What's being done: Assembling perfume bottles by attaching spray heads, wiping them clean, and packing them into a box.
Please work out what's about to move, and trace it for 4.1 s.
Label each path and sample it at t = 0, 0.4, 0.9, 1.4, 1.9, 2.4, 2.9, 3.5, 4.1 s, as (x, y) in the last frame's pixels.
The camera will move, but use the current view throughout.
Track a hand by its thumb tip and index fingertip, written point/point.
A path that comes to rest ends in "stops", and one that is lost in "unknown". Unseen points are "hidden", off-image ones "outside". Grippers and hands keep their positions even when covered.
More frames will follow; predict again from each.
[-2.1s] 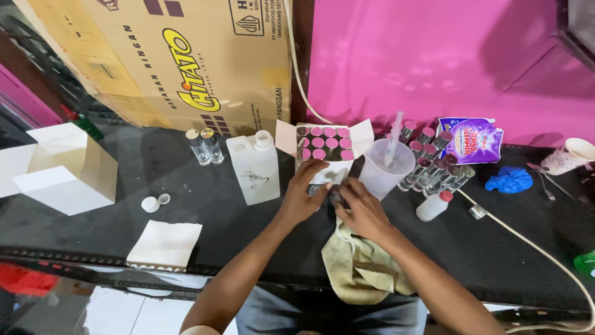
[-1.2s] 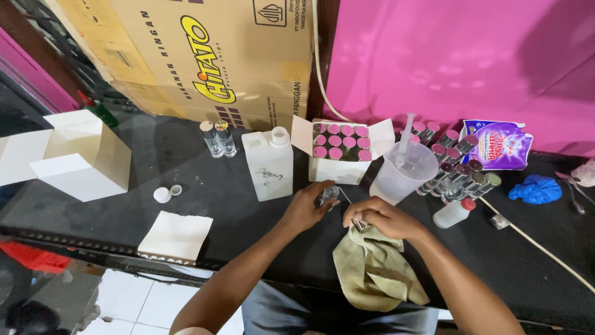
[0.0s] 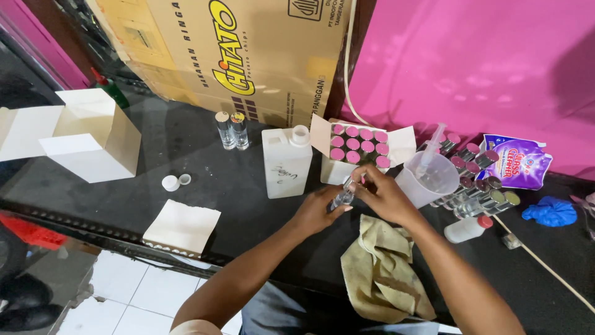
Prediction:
shiny metallic bottle cap: (355, 181) (351, 190) (345, 194) (350, 191) (353, 197) (355, 198) (361, 200) (355, 200) (362, 195)
left hand: (346, 209)/(346, 189) (345, 209)/(345, 189) (346, 209)/(345, 191) (347, 210)/(345, 190) (349, 211)/(347, 191) (349, 213)/(351, 187) (350, 216)/(352, 196) (350, 220)/(355, 197) (352, 218)/(355, 202)
right hand: (353, 190)/(352, 178) (346, 198)/(356, 189) (350, 196)/(342, 179) (351, 199)/(347, 182) (358, 201)/(350, 186) (361, 205)/(351, 187) (364, 207)/(358, 185) (360, 205)/(358, 188) (357, 211)/(361, 180)

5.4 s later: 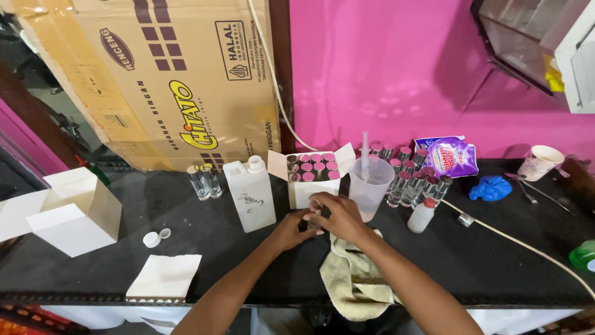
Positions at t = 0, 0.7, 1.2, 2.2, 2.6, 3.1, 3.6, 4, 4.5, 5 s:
right hand: (310, 218)/(310, 201) (312, 218)/(302, 200) (314, 223)/(314, 205) (317, 215)/(310, 193) (316, 217)/(313, 191) (317, 217)/(311, 197) (319, 220)/(312, 203) (315, 224)/(309, 206) (313, 231)/(320, 214) (317, 228)/(319, 201)

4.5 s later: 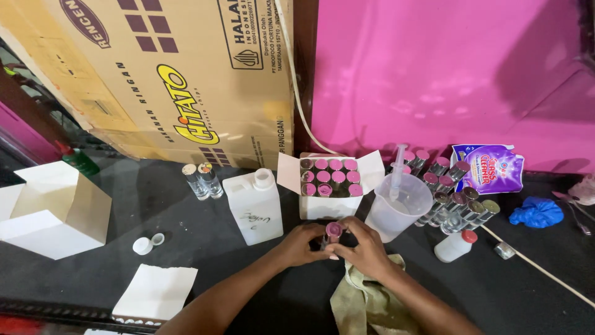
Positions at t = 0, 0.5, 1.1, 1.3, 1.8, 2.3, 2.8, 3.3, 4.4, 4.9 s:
right hand: (328, 248)/(337, 229) (334, 246)/(338, 215) (332, 242)/(335, 219) (334, 244)/(332, 207) (335, 242)/(327, 220) (325, 251)/(334, 215) (336, 244)/(330, 216) (331, 242)/(328, 215) (333, 240)/(328, 224) (333, 240)/(329, 225)

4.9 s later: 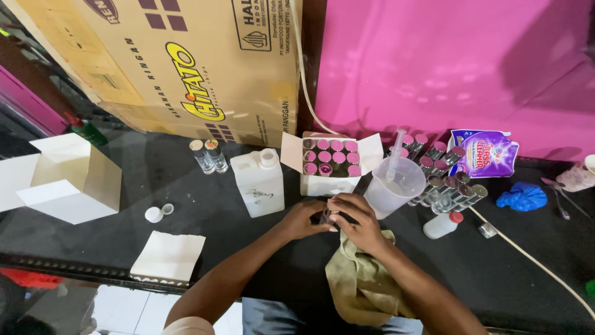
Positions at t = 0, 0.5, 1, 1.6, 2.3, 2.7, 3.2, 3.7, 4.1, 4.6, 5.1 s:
clear glass perfume bottle: (326, 218) (327, 219) (330, 217) (329, 218) (324, 219) (324, 217) (331, 216) (325, 214) (319, 213) (322, 214) (344, 223)
shiny metallic bottle cap: (332, 208) (334, 212) (336, 207) (336, 208) (340, 213) (342, 209) (348, 208) (365, 190) hidden hidden hidden
silver spray head with dip tube: hidden hidden hidden hidden hidden hidden hidden (341, 208) (337, 205) (343, 208) (363, 215)
left hand: (331, 229)/(329, 210) (333, 230)/(331, 210) (334, 228)/(332, 211) (334, 227)/(332, 211) (336, 225)/(329, 212) (335, 225)/(328, 208) (338, 226)/(339, 202) (336, 227)/(334, 206) (331, 220)/(328, 204) (332, 222)/(330, 203) (352, 230)/(349, 209)
right hand: (334, 216)/(331, 203) (335, 216)/(331, 204) (335, 217)/(338, 193) (332, 218)/(331, 195) (335, 217)/(333, 204) (337, 221)/(338, 194) (350, 217)/(346, 191) (362, 195)/(364, 181) (343, 224)/(344, 216) (343, 211)/(338, 201) (356, 222)/(360, 194)

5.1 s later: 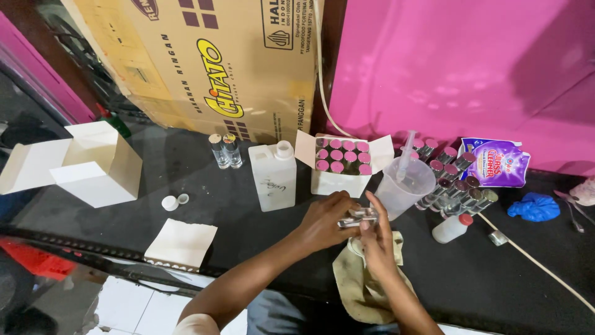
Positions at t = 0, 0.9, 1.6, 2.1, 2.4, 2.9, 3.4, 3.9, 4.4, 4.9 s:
clear glass perfume bottle: (351, 221) (387, 216) (358, 223) (404, 213) (355, 214) (343, 200) (327, 206) (313, 205) (320, 202) (364, 204)
silver spray head with dip tube: (370, 215) (421, 216) (381, 222) (385, 215) (387, 211) (357, 221) (351, 217) (339, 205) (346, 205) (383, 210)
left hand: (358, 229)/(356, 208) (315, 198)/(344, 190) (345, 192)/(367, 177) (309, 183)/(338, 173) (318, 187)/(344, 168) (341, 212)/(330, 184) (332, 201)/(330, 194) (306, 198)/(306, 196) (311, 193)/(314, 192) (389, 221)/(355, 177)
right hand: (363, 222)/(368, 195) (405, 210)/(405, 207) (364, 219)/(370, 208) (431, 208)/(429, 204) (375, 209)/(371, 206) (349, 223)/(356, 192) (364, 232)/(363, 204) (434, 220)/(405, 188) (443, 216)/(401, 181) (413, 202)/(389, 180)

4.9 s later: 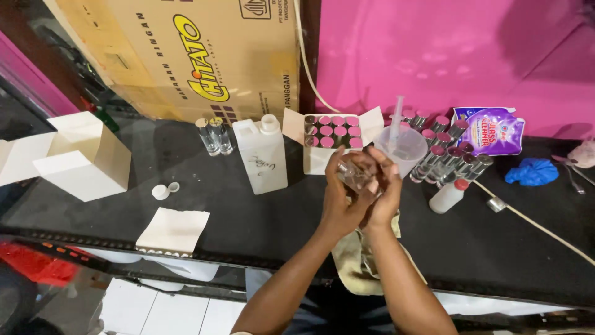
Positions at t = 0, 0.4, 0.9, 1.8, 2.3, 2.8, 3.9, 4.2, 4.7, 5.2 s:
clear glass perfume bottle: (351, 173) (351, 180) (448, 165) (362, 190) (344, 199) (329, 199) (346, 194) (347, 200) (347, 206) (343, 213)
silver spray head with dip tube: (369, 178) (363, 158) hidden hidden (360, 180) (333, 185) (346, 172) (350, 183) hidden hidden
left hand: (375, 186)/(339, 145) (364, 193)/(355, 158) (341, 191)/(318, 159) (317, 168)/(321, 170) (336, 186)/(334, 163) (330, 219)/(330, 209) (321, 202)/(324, 189) (323, 202)/(325, 191) (323, 201)/(325, 196) (323, 201)/(325, 197)
right hand: (398, 168)/(376, 150) (355, 183)/(358, 154) (485, 163)/(461, 151) (362, 178)/(366, 180) (344, 193)/(347, 185) (330, 200)/(337, 151) (345, 189)/(337, 171) (364, 180)/(337, 191) (351, 189)/(337, 208) (341, 195)/(331, 206)

